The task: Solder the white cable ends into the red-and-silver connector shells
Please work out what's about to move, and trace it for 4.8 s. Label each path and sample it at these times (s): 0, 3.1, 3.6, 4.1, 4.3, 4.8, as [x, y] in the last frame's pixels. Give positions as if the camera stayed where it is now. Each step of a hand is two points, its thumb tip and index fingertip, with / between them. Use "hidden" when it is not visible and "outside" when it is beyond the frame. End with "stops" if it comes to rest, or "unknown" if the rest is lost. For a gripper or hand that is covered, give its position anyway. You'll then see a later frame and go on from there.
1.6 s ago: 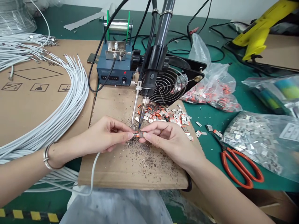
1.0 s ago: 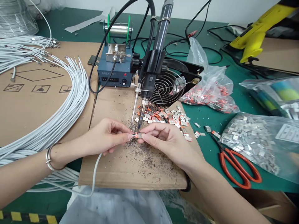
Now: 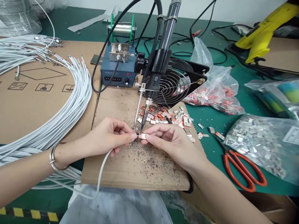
white cable: hidden [33, 125] hidden outside outside outside
left hand: [137, 137]/[134, 141] [33, 128]/[43, 130] unknown

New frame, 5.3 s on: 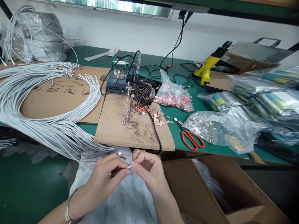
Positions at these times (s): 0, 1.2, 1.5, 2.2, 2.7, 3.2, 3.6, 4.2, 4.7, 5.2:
white cable: [129, 167] [124, 162] [126, 164] [126, 164] [126, 162] [128, 164] [125, 158] [72, 150] [102, 139] [107, 131]
red-and-silver connector shell: hidden hidden hidden hidden hidden hidden hidden [161, 122] [146, 122] [132, 113]
left hand: [129, 169]/[128, 173] [121, 163]/[124, 165] [126, 165]/[126, 171] [127, 166]/[125, 173] [127, 164]/[123, 171] [128, 166]/[125, 174] [129, 160]/[128, 165] [122, 150]/[119, 154] [127, 119]/[124, 122] [129, 115]/[129, 119]
right hand: [133, 161]/[138, 170] [126, 162]/[125, 159] [128, 163]/[129, 169] [129, 160]/[132, 169] [139, 155]/[139, 155] [131, 161]/[133, 166] [128, 159]/[127, 165] [160, 122]/[162, 126] [147, 120]/[147, 123] [132, 112]/[132, 114]

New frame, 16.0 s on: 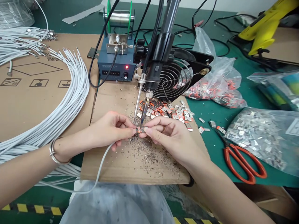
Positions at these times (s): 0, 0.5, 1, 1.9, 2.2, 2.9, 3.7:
white cable: [100, 166] [100, 168] [100, 170] [98, 172] [99, 173] [99, 173] [145, 185]
red-and-silver connector shell: [142, 129] [141, 131] [142, 132] [143, 131] [143, 131] [142, 131] [164, 187]
left hand: [138, 132]/[134, 136] [139, 134]/[134, 136] [136, 137]/[135, 137] [133, 132]/[136, 135] [133, 132]/[138, 134] [132, 133]/[136, 136] [149, 201]/[141, 201]
right hand: [143, 130]/[145, 129] [142, 131]/[144, 130] [143, 132]/[144, 131] [142, 130]/[143, 130] [144, 130]/[145, 131] [143, 131]/[146, 132] [163, 187]/[167, 183]

